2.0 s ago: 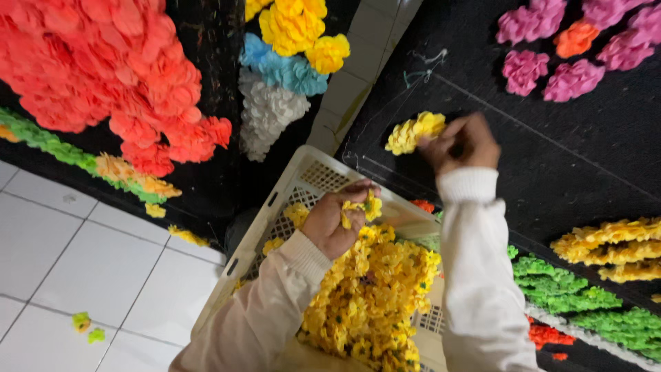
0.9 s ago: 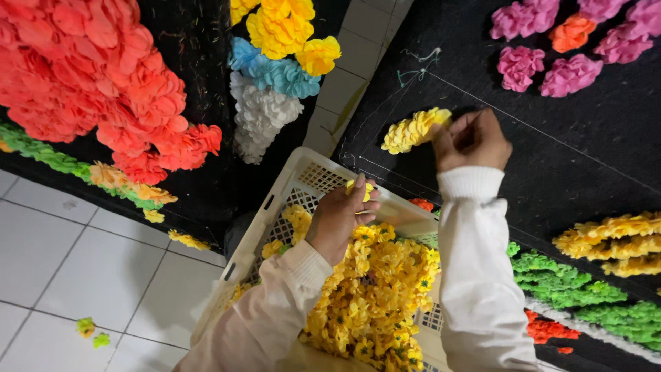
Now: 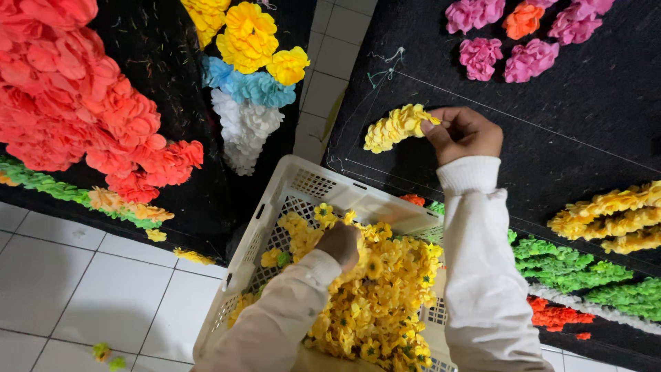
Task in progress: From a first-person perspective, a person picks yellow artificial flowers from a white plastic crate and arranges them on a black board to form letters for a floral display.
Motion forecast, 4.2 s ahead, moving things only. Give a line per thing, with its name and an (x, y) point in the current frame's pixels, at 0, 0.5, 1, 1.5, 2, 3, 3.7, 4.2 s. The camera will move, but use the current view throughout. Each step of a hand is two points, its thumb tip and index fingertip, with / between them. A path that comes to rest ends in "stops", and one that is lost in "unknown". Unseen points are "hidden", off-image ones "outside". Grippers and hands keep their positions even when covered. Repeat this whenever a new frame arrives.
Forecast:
bunch of yellow artificial flowers: hidden (357, 196) (347, 194) (351, 196) (355, 202) (341, 206) (360, 206) hidden
yellow artificial flower: hidden (375, 193) (435, 127) (431, 116) hidden hidden hidden hidden
yellow artificial flower: hidden hidden hidden (368, 191) (446, 128) hidden hidden hidden
yellow artificial flower: hidden hidden hidden hidden hidden (449, 136) (451, 116) (451, 116)
left hand: (359, 254)/(363, 244) (371, 195)/(362, 186) (357, 190)/(356, 189) (361, 190)/(355, 196) (358, 193)/(360, 186) (336, 196)/(348, 190) (367, 208)/(356, 189) (368, 281)/(372, 275)
right hand: (421, 124)/(432, 117) (369, 214)/(376, 193) (433, 130)/(441, 123) (388, 168)/(397, 165) (445, 133)/(454, 126) (458, 138)/(462, 137) (448, 122)/(469, 133) (458, 155)/(465, 151)

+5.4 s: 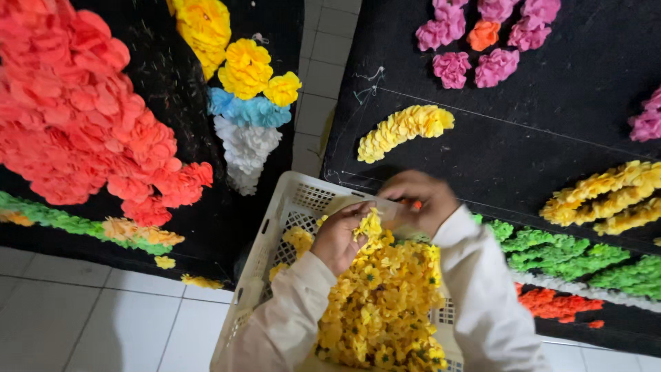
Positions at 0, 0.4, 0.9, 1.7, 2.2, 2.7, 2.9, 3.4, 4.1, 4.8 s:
yellow artificial flower: (369, 224) (395, 196) (368, 165) (359, 159) (359, 159) hidden hidden hidden hidden hidden
bunch of yellow artificial flowers: hidden hidden hidden (365, 210) (345, 215) (334, 215) (346, 209) (336, 201) (339, 199) (343, 206)
yellow artificial flower: hidden hidden hidden hidden hidden hidden (362, 207) (372, 180) (371, 151) hidden
left hand: (371, 218)/(375, 209) (362, 231)/(367, 223) (390, 316)/(389, 285) (362, 214)/(357, 193) (352, 203)/(353, 195) (345, 197)/(339, 192) (364, 199)/(358, 191) (344, 193)/(339, 191) (343, 191)/(339, 190) (342, 196)/(344, 192)
right hand: (381, 217)/(382, 202) (395, 204)/(396, 191) (370, 169)/(376, 160) (371, 222)/(370, 206) (379, 232)/(376, 220) (368, 177)/(376, 177) (357, 224)/(367, 200) (370, 190)/(387, 189) (375, 145)/(399, 149) (377, 177)/(381, 173)

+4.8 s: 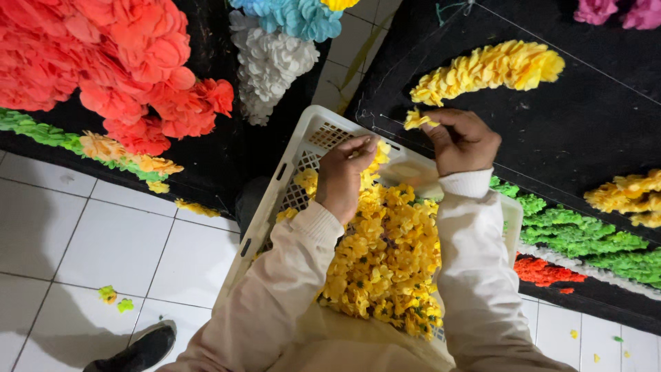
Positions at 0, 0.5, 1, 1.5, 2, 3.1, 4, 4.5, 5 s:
yellow artificial flower: (416, 120) (421, 96) (421, 96) hidden hidden hidden hidden hidden hidden
yellow artificial flower: hidden hidden (412, 134) (416, 102) (416, 102) hidden hidden hidden hidden
yellow artificial flower: hidden hidden hidden hidden (411, 131) (413, 110) hidden hidden hidden
yellow artificial flower: hidden hidden hidden hidden hidden (415, 140) (418, 114) stops
bunch of yellow artificial flowers: hidden hidden hidden hidden hidden hidden (378, 180) (386, 176) (370, 168)
left hand: (380, 143)/(379, 137) (391, 144)/(381, 138) (383, 149)/(380, 141) (389, 153)/(377, 140) (385, 157)/(379, 141) (373, 227)/(370, 219) (393, 170)/(385, 165) (398, 194)/(394, 172) (371, 177)/(381, 165)
right hand: (423, 125)/(430, 122) (431, 110)/(436, 118) (416, 136)/(417, 128) (404, 119)/(419, 124) (414, 136)/(418, 129) (417, 142)/(420, 138) (399, 184)/(398, 179) (392, 185)/(403, 167) (419, 147)/(420, 140)

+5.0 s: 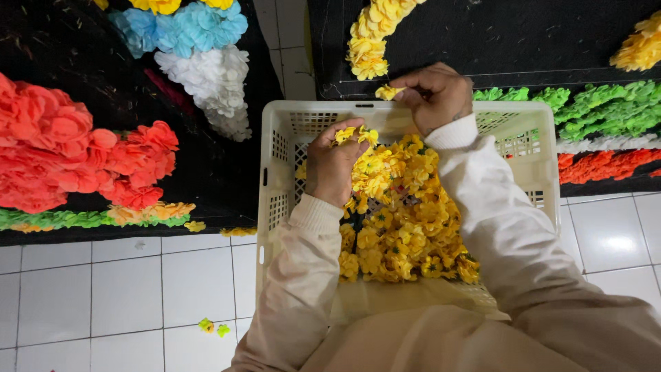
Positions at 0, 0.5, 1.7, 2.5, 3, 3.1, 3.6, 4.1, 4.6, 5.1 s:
bunch of yellow artificial flowers: (355, 135) (351, 130) (357, 129) (357, 137) (371, 137) hidden hidden hidden hidden hidden
yellow artificial flower: (388, 92) (378, 68) (378, 68) hidden hidden hidden hidden hidden hidden hidden
yellow artificial flower: hidden hidden hidden hidden hidden (375, 132) (395, 80) (400, 67) (400, 67) hidden
yellow artificial flower: hidden hidden hidden hidden hidden hidden hidden hidden (424, 82) (408, 64)
left hand: (360, 143)/(364, 128) (357, 140)/(356, 121) (368, 129)/(360, 133) (373, 139)/(368, 118) (380, 150)/(362, 131) (383, 148)/(362, 137) (397, 187)/(386, 179) (385, 143)/(374, 126) (384, 146)/(377, 133) (380, 141)/(373, 132)
right hand: (395, 95)/(392, 87) (383, 103)/(388, 103) (386, 76)/(409, 81) (397, 75)/(403, 70) (392, 75)/(420, 78) (379, 135)/(386, 117) (400, 85)/(402, 82) (390, 141)/(393, 124) (425, 85)/(428, 74) (408, 69)/(423, 68)

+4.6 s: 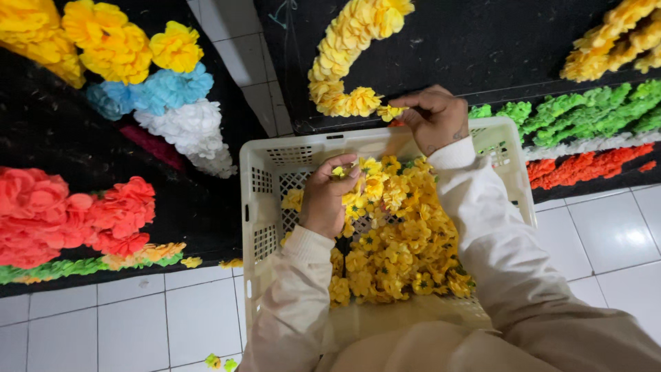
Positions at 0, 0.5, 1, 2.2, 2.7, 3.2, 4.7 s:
yellow artificial flower: (389, 112) (373, 97) (374, 97) hidden hidden hidden hidden
yellow artificial flower: hidden hidden (398, 123) (384, 96) (384, 96) hidden hidden
yellow artificial flower: hidden hidden hidden hidden (403, 116) (391, 91) (392, 87)
left hand: (360, 173)/(353, 161) (355, 169)/(349, 160) (347, 171)/(344, 153) (351, 169)/(345, 169) (343, 166)/(340, 162) (362, 171)/(358, 167) (351, 164)/(357, 164)
right hand: (391, 114)/(391, 105) (373, 100)/(388, 99) (394, 130)/(403, 104) (368, 111)/(396, 106) (401, 126)/(404, 117) (387, 99)/(401, 93) (379, 167)/(376, 161)

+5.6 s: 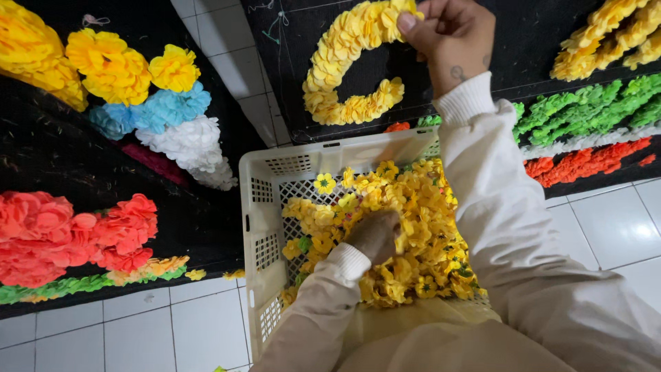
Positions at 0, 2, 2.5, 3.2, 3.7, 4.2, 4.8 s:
yellow artificial flower: (407, 14) hidden hidden (403, 44) stops
bunch of yellow artificial flowers: hidden hidden hidden (360, 173) (362, 168) (337, 157) (344, 163)
yellow artificial flower: hidden hidden hidden hidden (413, 95) (396, 94) hidden
yellow artificial flower: hidden hidden hidden hidden hidden (364, 177) (360, 110)
right hand: (394, 13)/(411, 17) (416, 196)/(419, 192) (432, 208)/(413, 186) (427, 185)/(414, 175) (418, 99)/(420, 95) (369, 180)/(368, 164) (369, 109)/(363, 105)

